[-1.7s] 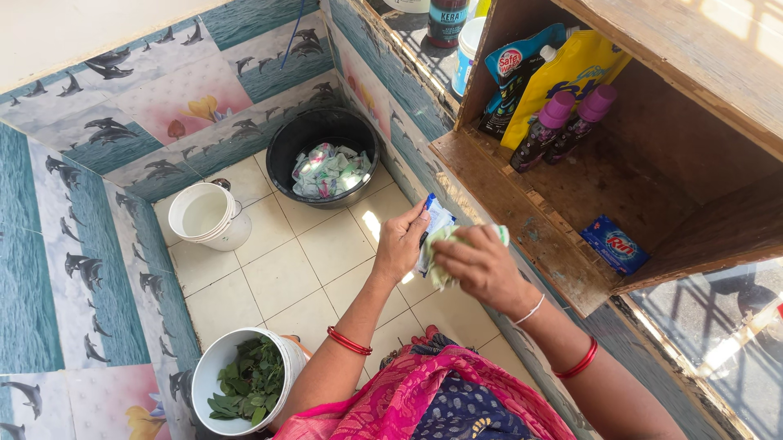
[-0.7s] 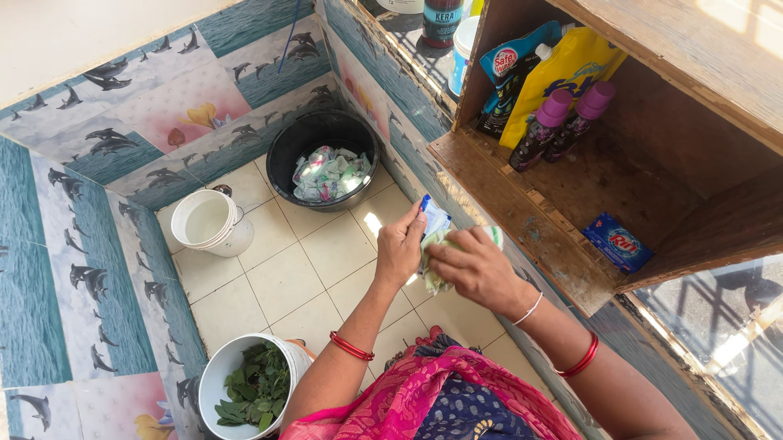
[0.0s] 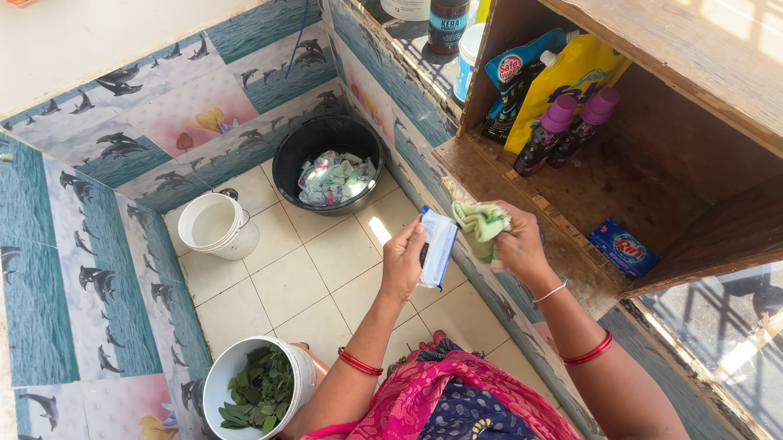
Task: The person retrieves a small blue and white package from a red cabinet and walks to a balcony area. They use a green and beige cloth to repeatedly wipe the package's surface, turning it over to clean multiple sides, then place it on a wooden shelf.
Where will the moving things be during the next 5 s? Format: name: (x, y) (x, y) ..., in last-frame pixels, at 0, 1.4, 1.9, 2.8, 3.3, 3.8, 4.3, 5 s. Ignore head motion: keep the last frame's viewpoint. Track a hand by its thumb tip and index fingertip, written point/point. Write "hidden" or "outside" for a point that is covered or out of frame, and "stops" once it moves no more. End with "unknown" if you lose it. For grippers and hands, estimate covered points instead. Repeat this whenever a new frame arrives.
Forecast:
blue and white Rin soap packet: (436, 248) (426, 251) (424, 244) (418, 264) (401, 244) (407, 238) (409, 237) (420, 250)
green and beige cloth: (481, 227) (435, 245) (438, 250) (433, 254) (465, 235) (457, 234) (466, 248) (448, 253)
left hand: (421, 225)/(428, 213) (407, 222)/(439, 223) (406, 225)/(439, 229) (433, 259)/(432, 250) (380, 222)/(394, 223) (390, 222)/(407, 229) (386, 222)/(402, 232) (399, 232)/(432, 234)
right hand: (480, 223)/(471, 213) (454, 257)/(433, 238) (455, 258)/(436, 246) (454, 268)/(430, 252) (469, 241)/(459, 224) (448, 249)/(438, 239) (470, 242)/(470, 224) (443, 244)/(442, 232)

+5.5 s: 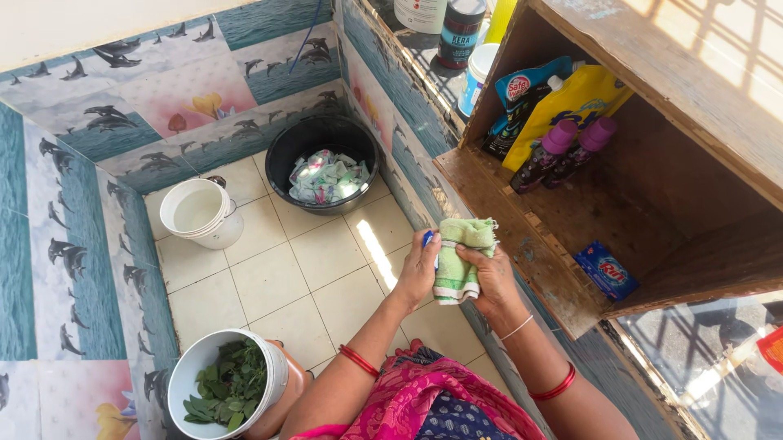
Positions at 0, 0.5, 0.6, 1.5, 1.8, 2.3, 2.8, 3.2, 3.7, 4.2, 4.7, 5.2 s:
blue and white Rin soap packet: (429, 247) (436, 241) (435, 242) (430, 242) (430, 251) (420, 249) (414, 244) (421, 243) (474, 236) (507, 226) (516, 218) (516, 218)
green and beige cloth: (461, 258) (463, 246) (450, 255) (448, 247) (450, 287) (443, 244) (478, 246) (494, 247) (528, 262) (549, 265) (497, 254) (448, 247)
left hand: (436, 238)/(439, 232) (420, 232)/(437, 230) (415, 228)/(427, 231) (407, 231)/(443, 234) (395, 222)/(437, 233) (433, 258)/(429, 251) (413, 250)/(405, 243) (412, 244)/(410, 243) (464, 238)/(462, 237) (495, 235)/(492, 212) (460, 222)/(470, 224) (389, 222)/(411, 227)
right hand: (459, 247)/(461, 235) (457, 241)/(459, 225) (453, 259)/(446, 245) (468, 261)/(447, 246) (468, 296)/(442, 282) (455, 254)/(442, 238) (476, 239)/(475, 230) (504, 243)/(506, 234) (543, 262)/(574, 247) (569, 287)/(575, 270) (545, 270)/(548, 253) (470, 258)/(458, 259)

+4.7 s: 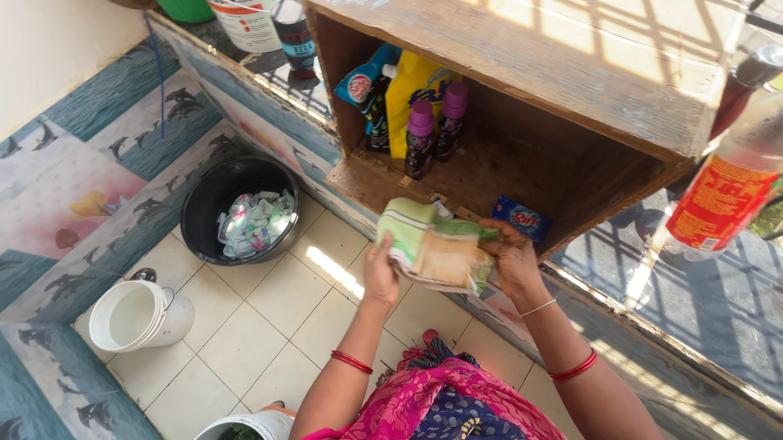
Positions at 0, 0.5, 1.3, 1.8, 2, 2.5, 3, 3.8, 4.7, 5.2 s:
blue and white Rin soap packet: (439, 202) (439, 202) (439, 202) (439, 202) (439, 202) (439, 202) (439, 202) (439, 202) (422, 252) (404, 256)
green and beige cloth: (436, 247) (390, 259) (456, 285) (408, 236) (418, 245) (414, 248) (415, 254) (444, 273) (436, 234) (413, 242)
left hand: (388, 233)/(399, 229) (326, 259)/(351, 253) (341, 271)/(354, 270) (368, 258)/(374, 258) (378, 255)/(382, 250) (383, 248)/(384, 244) (386, 249)/(382, 244) (435, 255)/(439, 246) (433, 264)/(417, 235) (415, 263)/(401, 236)
right hand: (483, 243)/(480, 225) (414, 261)/(405, 266) (434, 243)/(431, 238) (442, 230)/(440, 222) (433, 238)/(431, 231) (427, 247)/(423, 241) (427, 252)/(425, 244) (449, 273)/(453, 248) (436, 256)/(437, 233) (425, 260)/(410, 241)

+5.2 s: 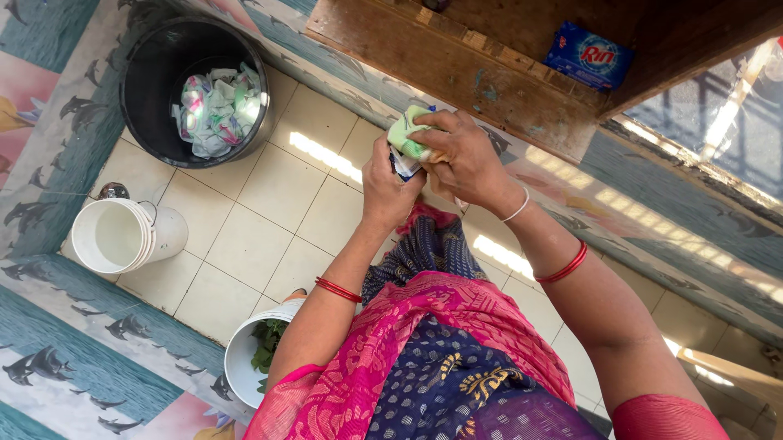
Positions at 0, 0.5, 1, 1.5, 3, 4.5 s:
blue and white Rin soap packet: (407, 159) (412, 150) (414, 156) (407, 173) (428, 140) (395, 100)
green and beige cloth: (417, 137) (442, 130) (446, 131) (433, 144) (456, 134) (459, 95)
left hand: (421, 165)/(400, 130) (428, 166)/(397, 131) (432, 170)/(404, 134) (422, 175)/(412, 158) (437, 157)/(431, 144) (366, 94)/(391, 85)
right hand: (434, 160)/(414, 137) (448, 141)/(429, 123) (465, 153)/(443, 136) (443, 165)/(422, 153) (464, 143)/(449, 113) (439, 138)/(441, 93)

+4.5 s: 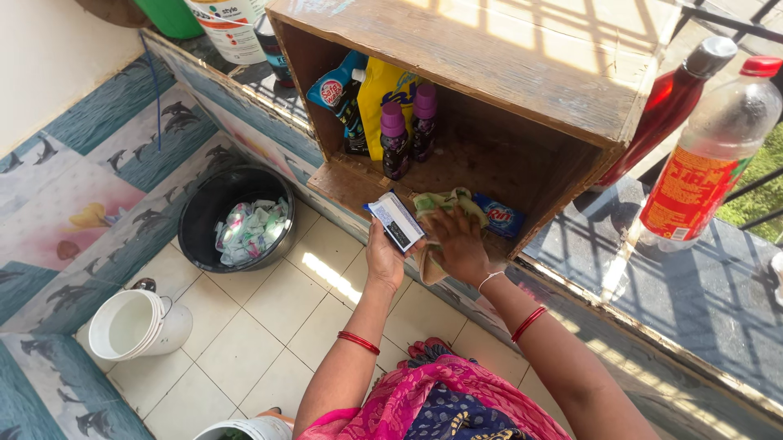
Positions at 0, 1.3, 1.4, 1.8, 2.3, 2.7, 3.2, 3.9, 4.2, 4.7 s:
blue and white Rin soap packet: (395, 221) (472, 236) (475, 243) (506, 237) (518, 233) (513, 232) stops
green and beige cloth: (443, 220) (463, 240) stops
left hand: (373, 216)/(394, 211) (459, 254)/(466, 215) (464, 261)/(466, 215) (487, 251)/(497, 210) (503, 245)/(514, 200) (497, 245)/(496, 190) (492, 241)/(493, 211) (482, 241)/(486, 200) (471, 238)/(478, 203) (466, 242)/(472, 218)
right hand: (431, 253)/(433, 219) (490, 255)/(490, 243) (493, 263)/(497, 254) (513, 269)/(525, 259) (509, 267)/(538, 262) (504, 268)/(530, 261) (493, 266)/(510, 254) (487, 266)/(502, 251) (479, 263)/(487, 250) (478, 262)/(481, 252)

